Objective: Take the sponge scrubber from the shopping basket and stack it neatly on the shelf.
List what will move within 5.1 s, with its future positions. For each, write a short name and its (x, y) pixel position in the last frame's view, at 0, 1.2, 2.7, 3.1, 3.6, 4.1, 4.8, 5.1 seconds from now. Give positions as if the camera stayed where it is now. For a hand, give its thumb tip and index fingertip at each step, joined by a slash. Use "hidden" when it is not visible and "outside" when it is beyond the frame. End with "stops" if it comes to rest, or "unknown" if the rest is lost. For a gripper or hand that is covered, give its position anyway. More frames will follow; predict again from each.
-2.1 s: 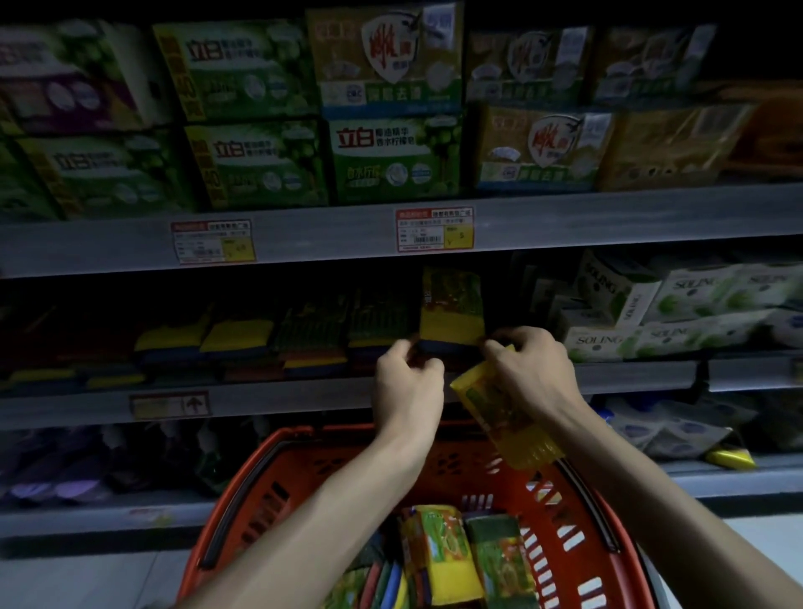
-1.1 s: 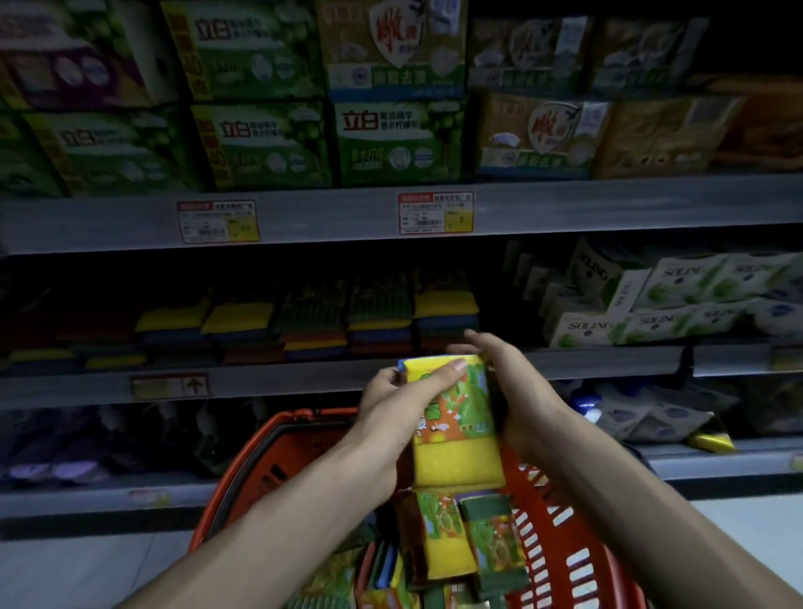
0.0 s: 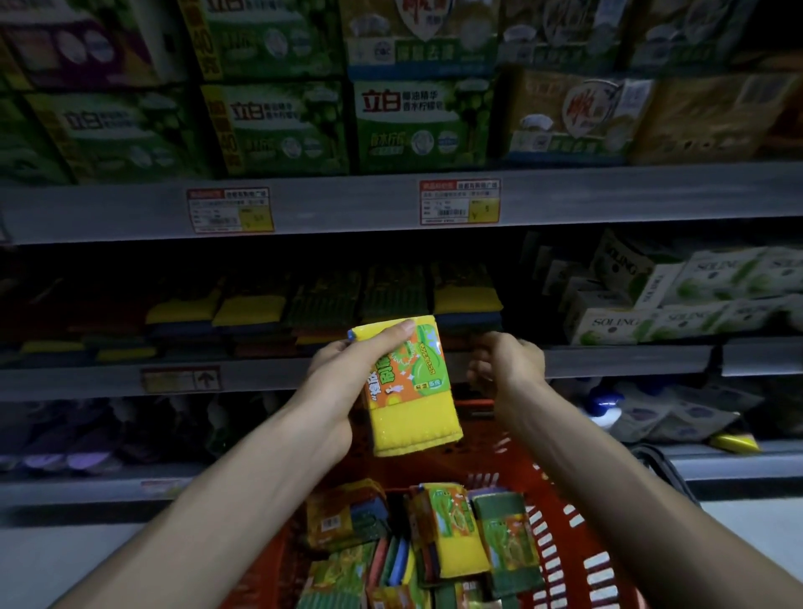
yellow-topped sponge scrubber pack: (406, 384) (430, 376) (565, 300) (531, 302) stops
left hand: (415, 324)/(398, 338) (435, 314)/(412, 333) (554, 356)/(517, 308) (540, 359)/(502, 317) (515, 355)/(495, 329) (465, 336)/(466, 341) (453, 330)/(456, 339) (457, 330)/(459, 339)
right hand: (481, 343)/(475, 340) (487, 340)/(464, 388) (583, 336)/(587, 321) (569, 334)/(573, 315) (573, 343)/(580, 318) (534, 336)/(529, 344) (531, 328)/(530, 331) (529, 332)/(525, 335)

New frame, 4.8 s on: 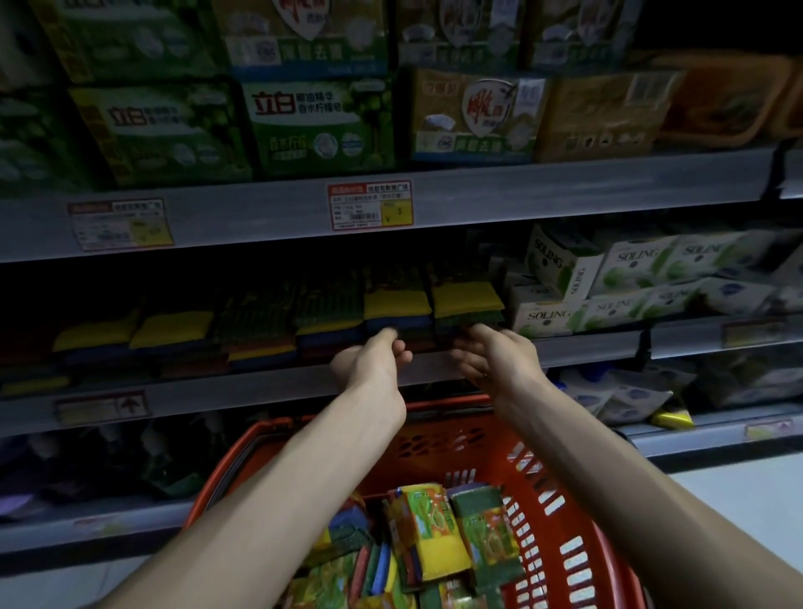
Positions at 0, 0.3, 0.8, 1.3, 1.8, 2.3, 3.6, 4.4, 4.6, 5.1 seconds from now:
yellow and green sponge scrubber pack: (428, 532) (428, 532) (428, 532) (428, 532) (428, 532) (428, 532) (428, 532) (428, 532) (428, 532) (444, 523)
green sponge scrubber pack: (487, 534) (487, 534) (487, 534) (487, 534) (487, 534) (487, 534) (487, 534) (475, 531) (487, 544) (505, 574)
left hand: (389, 334)/(391, 343) (393, 334)/(394, 343) (395, 339)/(398, 340) (389, 335)/(393, 340) (389, 336)/(389, 340) (388, 334)/(390, 342) (379, 516)/(386, 532) (326, 583)/(329, 556) (373, 571)/(383, 537) (463, 537)/(421, 478)
right hand: (468, 326)/(471, 329) (466, 331)/(465, 333) (474, 328)/(473, 328) (473, 332)/(470, 330) (472, 331)/(470, 330) (468, 332)/(463, 337) (469, 494)/(457, 497) (469, 576)/(462, 484) (487, 592)/(473, 487) outside/(490, 529)

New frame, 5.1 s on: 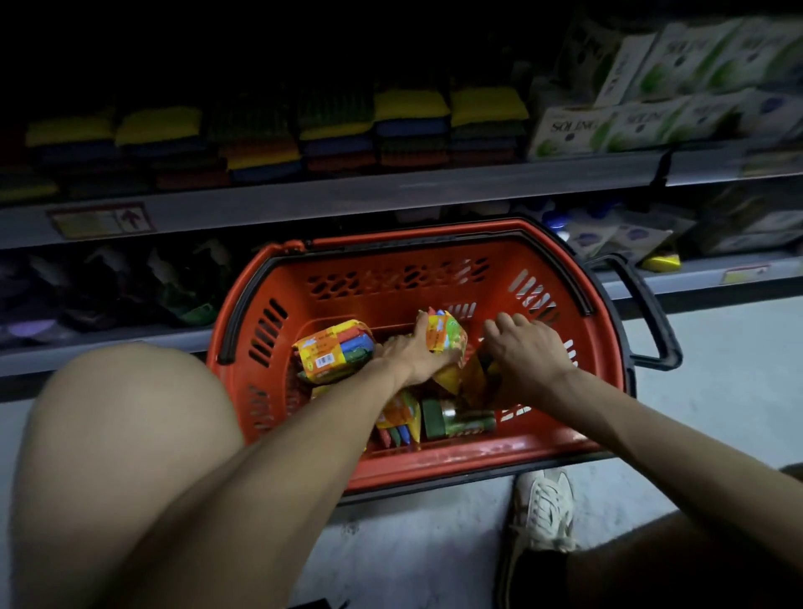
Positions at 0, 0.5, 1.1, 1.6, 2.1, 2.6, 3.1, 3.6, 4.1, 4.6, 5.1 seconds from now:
yellow and green sponge scrubber pack: (444, 344) (454, 328) (434, 228) (454, 212) (441, 214) (400, 181) (398, 178) (415, 181) (483, 111) (496, 84) (519, 57)
green sponge scrubber pack: (497, 375) (545, 367) (506, 321) (461, 334) (475, 317) (475, 291) (497, 302) (492, 322) (499, 263) (515, 269) (505, 251)
left hand: (463, 347)/(425, 307) (439, 362)/(439, 299) (430, 280)/(418, 174) (419, 187)/(411, 175) (436, 210)/(406, 190) (402, 167)/(397, 185) (401, 180)/(355, 132) (423, 201)/(383, 66) (465, 136)/(435, 154) (484, 107)/(449, 137) (488, 85)/(479, 88)
right hand: (481, 396)/(490, 336) (510, 362)/(535, 312) (485, 319)/(508, 182) (449, 333)/(530, 137) (459, 335)/(522, 144) (471, 275)/(514, 144) (500, 228)/(497, 228) (486, 219)/(476, 177) (506, 155)/(482, 187) (545, 153)/(554, 110) (533, 145)/(557, 83)

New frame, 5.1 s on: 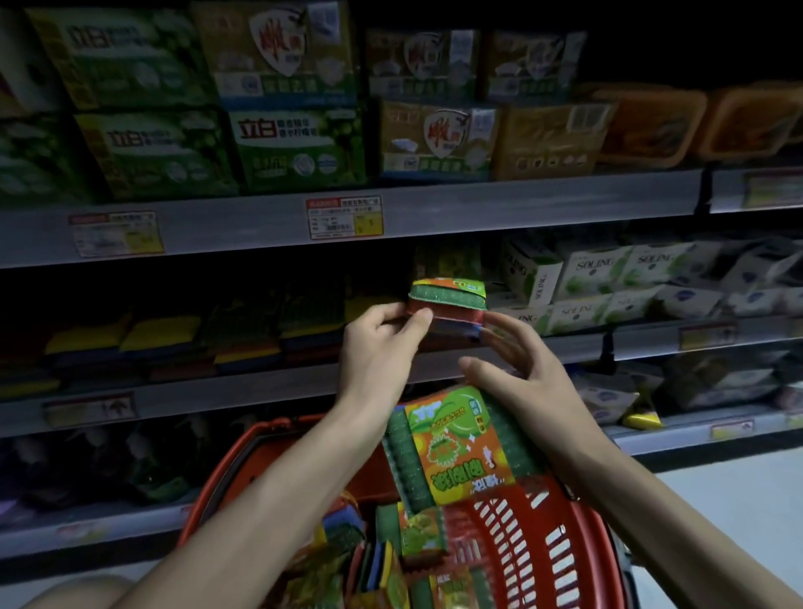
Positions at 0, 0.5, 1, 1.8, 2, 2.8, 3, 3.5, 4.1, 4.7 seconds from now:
yellow and green sponge scrubber pack: (447, 296) (445, 275) stops
green sponge scrubber pack: (458, 447) (455, 419) (461, 412) (465, 408) (465, 408) (484, 422) (460, 439) (361, 428) (356, 407) (347, 320)
left hand: (427, 313)/(420, 313) (400, 341)/(400, 294) (403, 347)/(391, 292) (413, 332)/(391, 288) (411, 329)/(398, 285) (426, 341)/(431, 352) (436, 427)/(430, 376) (364, 492)/(329, 363) (347, 382)/(326, 357) (341, 373)/(317, 359)
right hand: (464, 364)/(480, 313) (457, 345)/(478, 284) (457, 345)/(482, 286) (459, 338)/(484, 280) (461, 336)/(486, 280) (497, 341)/(501, 298) (490, 343)/(489, 314) (466, 362)/(414, 328) (393, 411)/(405, 383) (377, 358)/(389, 347)

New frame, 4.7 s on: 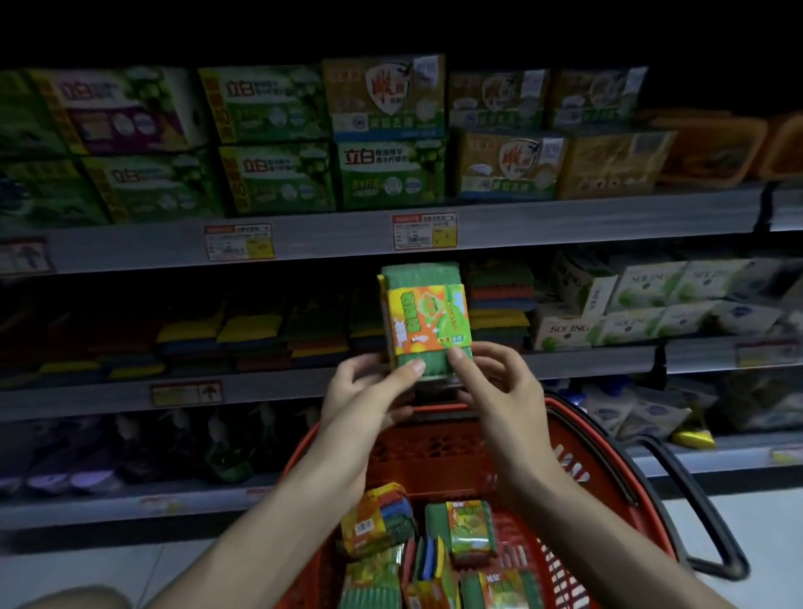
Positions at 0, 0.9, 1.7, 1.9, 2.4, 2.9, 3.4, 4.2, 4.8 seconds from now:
green sponge scrubber pack: (425, 320) (436, 286) stops
left hand: (420, 366)/(392, 355) (412, 322)/(395, 303) (427, 322)/(420, 334) (422, 322)/(422, 332) (431, 326)/(432, 330) (423, 325)/(425, 328) (423, 321)/(422, 325) (414, 363)/(421, 374) (396, 529)/(394, 513)
right hand: (453, 354)/(461, 346) (464, 359)/(468, 295) (489, 346)/(478, 318) (505, 333)/(501, 330) (511, 314)/(512, 323) (513, 307)/(520, 310) (513, 309)/(525, 313) (544, 342)/(519, 351) (532, 514)/(531, 515)

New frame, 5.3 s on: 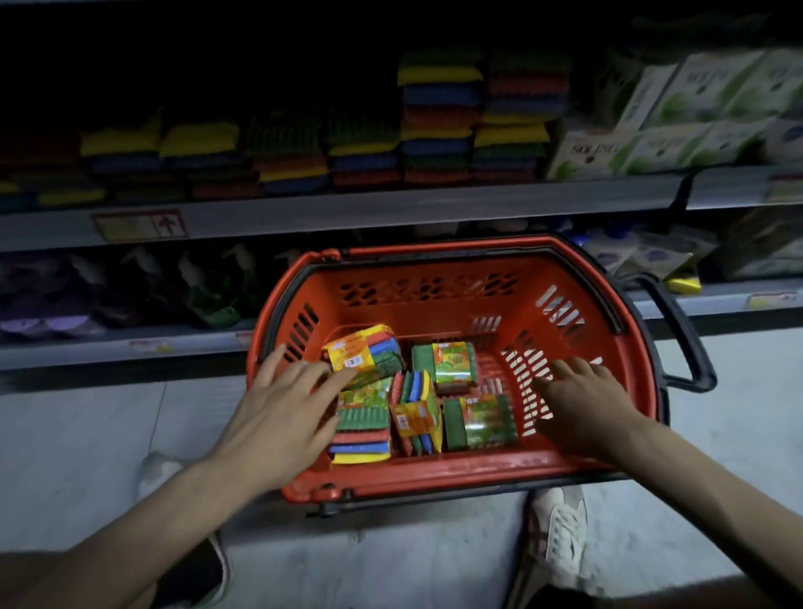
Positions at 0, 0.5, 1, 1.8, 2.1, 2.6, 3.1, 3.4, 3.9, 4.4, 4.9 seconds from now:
green multicolour sponge scrubber pack: (445, 365) (445, 365) (445, 365) (445, 365) (445, 365) (366, 378) (357, 351) (320, 298) (285, 231) (295, 206) (293, 189)
green sponge scrubber pack: (478, 422) (478, 422) (478, 422) (478, 422) (478, 422) (393, 441) (407, 413) (417, 345) (437, 303) (424, 290) (407, 307)
red shopping basket: (454, 369) (409, 367) (335, 366) (324, 371) (316, 384) stops
left hand: (337, 416)/(345, 372) (269, 449)/(257, 421) (162, 428)/(164, 415) (212, 410)/(209, 387) (310, 397)/(315, 368) (344, 395)/(360, 348) (329, 386)/(343, 321) (298, 356)/(299, 259) (289, 280)/(242, 181) (288, 192)/(264, 180) (263, 170)/(243, 143)
right hand: (527, 417)/(529, 379) (491, 417)/(491, 396) (436, 407)/(431, 385) (416, 427)/(427, 410) (394, 427)/(395, 403) (391, 445)/(389, 405) (386, 437)/(389, 386) (371, 372)/(395, 307) (370, 307)/(401, 195) (358, 275)/(364, 197) (340, 234)/(346, 200)

